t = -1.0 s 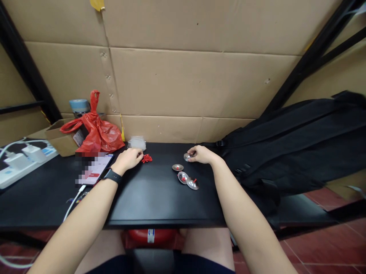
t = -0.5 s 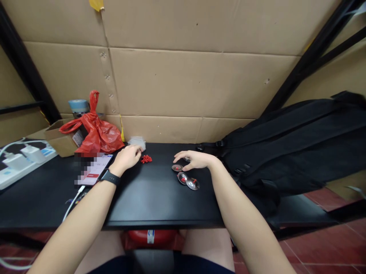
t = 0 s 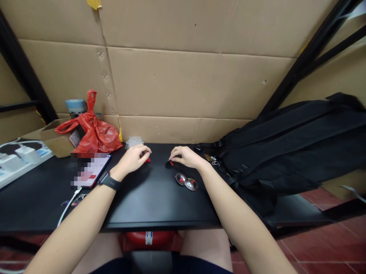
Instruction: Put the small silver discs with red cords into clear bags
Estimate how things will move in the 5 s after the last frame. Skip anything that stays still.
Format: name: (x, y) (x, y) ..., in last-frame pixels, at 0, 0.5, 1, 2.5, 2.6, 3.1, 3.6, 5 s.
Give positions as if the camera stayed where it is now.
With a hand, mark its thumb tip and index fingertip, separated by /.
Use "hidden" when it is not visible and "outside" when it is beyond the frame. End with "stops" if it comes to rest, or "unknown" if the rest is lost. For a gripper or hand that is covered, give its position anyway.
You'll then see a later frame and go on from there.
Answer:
small silver disc: (170, 164) (162, 162) (169, 153) hidden hidden (189, 157) (189, 157) hidden
small silver disc: (181, 179) (181, 179) (181, 179) (180, 177) (177, 173) (160, 155) (158, 158) (185, 157)
short red cord: (172, 163) (161, 164) (141, 148) hidden hidden hidden hidden hidden
short red cord: (181, 180) (181, 180) (181, 180) hidden (177, 171) (160, 157) (157, 159) (141, 156)
left hand: (162, 153)/(164, 155) (172, 163)/(172, 164) (156, 149)/(155, 150) (156, 152)/(158, 151) (157, 150)/(159, 150) (173, 159)/(173, 156) (168, 158)/(171, 159) (154, 157)/(156, 156)
right hand: (184, 160)/(181, 161) (173, 163)/(172, 163) (184, 153)/(184, 151) (193, 178)/(191, 174) (188, 171)/(188, 170) (172, 151)/(177, 153) (171, 162)/(172, 156) (198, 164)/(199, 160)

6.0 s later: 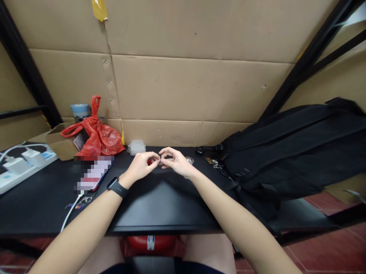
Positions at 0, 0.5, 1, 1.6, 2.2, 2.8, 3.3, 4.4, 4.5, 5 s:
small silver disc: (161, 159) (170, 156) (187, 160) (188, 161) (187, 162) (187, 162) (187, 162) (184, 154) (179, 153) (166, 157)
short red cord: (160, 160) (152, 154) (143, 158) hidden hidden hidden hidden hidden hidden hidden
short red cord: hidden hidden hidden hidden hidden hidden hidden (152, 153) (157, 153) (163, 156)
left hand: (171, 161)/(172, 161) (162, 157)/(163, 156) (158, 157)/(159, 157) (151, 153)/(156, 153) (151, 194)/(151, 180) (151, 196)/(152, 183) (155, 159)/(156, 154) (162, 153)/(162, 154) (166, 153)/(166, 154) (174, 157)/(174, 157)
right hand: (173, 160)/(173, 154) (176, 160)/(177, 156) (200, 156)/(196, 154) (202, 166)/(196, 160) (192, 203)/(191, 182) (193, 201)/(191, 185) (191, 176)/(188, 170) (196, 157)/(195, 153) (191, 156)/(191, 152) (180, 162)/(179, 150)

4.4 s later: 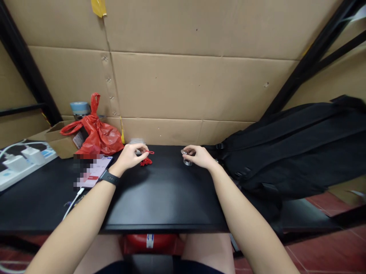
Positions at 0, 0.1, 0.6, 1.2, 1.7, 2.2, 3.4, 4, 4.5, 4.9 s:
small silver disc: hidden hidden hidden hidden hidden hidden (187, 161) (180, 153) (165, 157) (165, 155)
small silver disc: (184, 153) (178, 152) (165, 156) (164, 155) (164, 155) (163, 161) (169, 173) stops
short red cord: (151, 152) (156, 152) (162, 155) (163, 155) (163, 155) (163, 159) (168, 171) stops
short red cord: hidden hidden hidden hidden hidden hidden (143, 160) (148, 152) (160, 157) (163, 156)
left hand: (161, 152)/(161, 153) (165, 152)/(165, 153) (173, 156)/(173, 157) (175, 155)/(175, 157) (174, 155)/(175, 156) (175, 154)/(177, 152) (156, 158)/(157, 159) (160, 151)/(164, 152) (175, 157)/(175, 156) (178, 157)/(177, 154)
right hand: (195, 156)/(195, 152) (190, 156)/(190, 151) (179, 161)/(179, 149) (177, 163)/(179, 150) (175, 160)/(179, 154) (178, 157)/(179, 161) (198, 162)/(198, 157) (192, 158)/(191, 151) (176, 163)/(177, 151) (176, 164)/(178, 150)

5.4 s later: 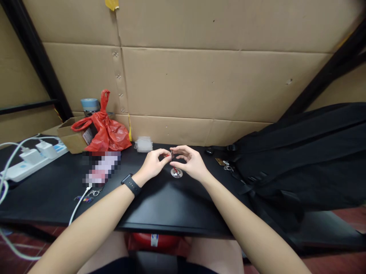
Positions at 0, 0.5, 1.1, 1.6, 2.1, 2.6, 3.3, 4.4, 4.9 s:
small silver disc: (172, 155) (171, 154) (172, 152) (169, 157) (166, 162) (167, 152) (171, 157) (188, 147) (185, 162)
small silver disc: (177, 173) (177, 173) (177, 173) (177, 173) (175, 172) (174, 155) (172, 158) (189, 148) (186, 163)
small clear bag: hidden hidden hidden hidden hidden hidden hidden (163, 151) (177, 178)
short red cord: (177, 171) (177, 171) (177, 171) (177, 171) (175, 169) (176, 155) hidden hidden (189, 162)
left hand: (184, 157)/(185, 158) (182, 155)/(183, 157) (183, 153)/(183, 155) (185, 157)/(185, 155) (180, 159)/(180, 161) (179, 153)/(179, 156) (182, 157)/(183, 158) (173, 155)/(172, 152) (189, 187)/(190, 172)
right hand: (183, 164)/(186, 151) (183, 163)/(186, 151) (186, 156)/(186, 154) (186, 156)/(186, 160) (187, 171)/(187, 171) (188, 152)/(189, 155) (186, 156)/(183, 151) (199, 147)/(199, 140) (197, 174)/(191, 162)

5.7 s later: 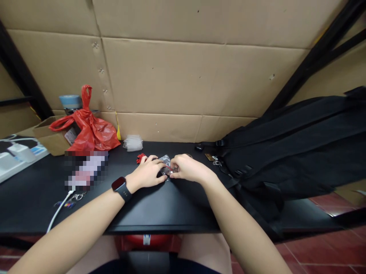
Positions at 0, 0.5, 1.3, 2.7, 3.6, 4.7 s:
small silver disc: (173, 169) (168, 170) (165, 165) (162, 158) (164, 166) (155, 143)
small silver disc: (174, 169) (169, 170) (165, 166) (163, 158) (165, 167) (156, 143)
small clear bag: (166, 166) (164, 166) (165, 166) (162, 158) (164, 167) (155, 143)
left hand: (180, 177)/(180, 168) (179, 177)/(181, 168) (176, 174)/(180, 155) (167, 158)/(166, 164) (170, 165)/(173, 158) (153, 158)/(152, 157)
right hand: (186, 176)/(187, 172) (186, 172)/(182, 169) (180, 164)/(178, 155) (182, 157)/(184, 161) (182, 162)/(179, 157) (185, 151)/(185, 148)

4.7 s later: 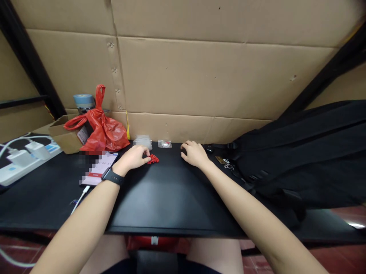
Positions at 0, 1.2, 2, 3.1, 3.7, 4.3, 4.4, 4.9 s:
small silver disc: hidden (186, 152) (175, 154) (178, 171) (175, 172) stops
small silver disc: hidden hidden hidden hidden (194, 157) (193, 154) (190, 153) (178, 151)
short red cord: hidden (162, 154) (175, 154) (180, 169) (174, 168) stops
left hand: (163, 158)/(162, 158) (175, 155)/(176, 155) (187, 155)/(187, 158) (166, 154)/(168, 151) (167, 157)/(168, 158) (172, 153)/(174, 154) stops
right hand: (195, 152)/(194, 149) (199, 157)/(198, 149) (189, 165)/(191, 150) (195, 166)/(197, 169) (207, 162)/(205, 156) (205, 156)/(205, 152) (203, 156)/(203, 151) (192, 153)/(193, 147)

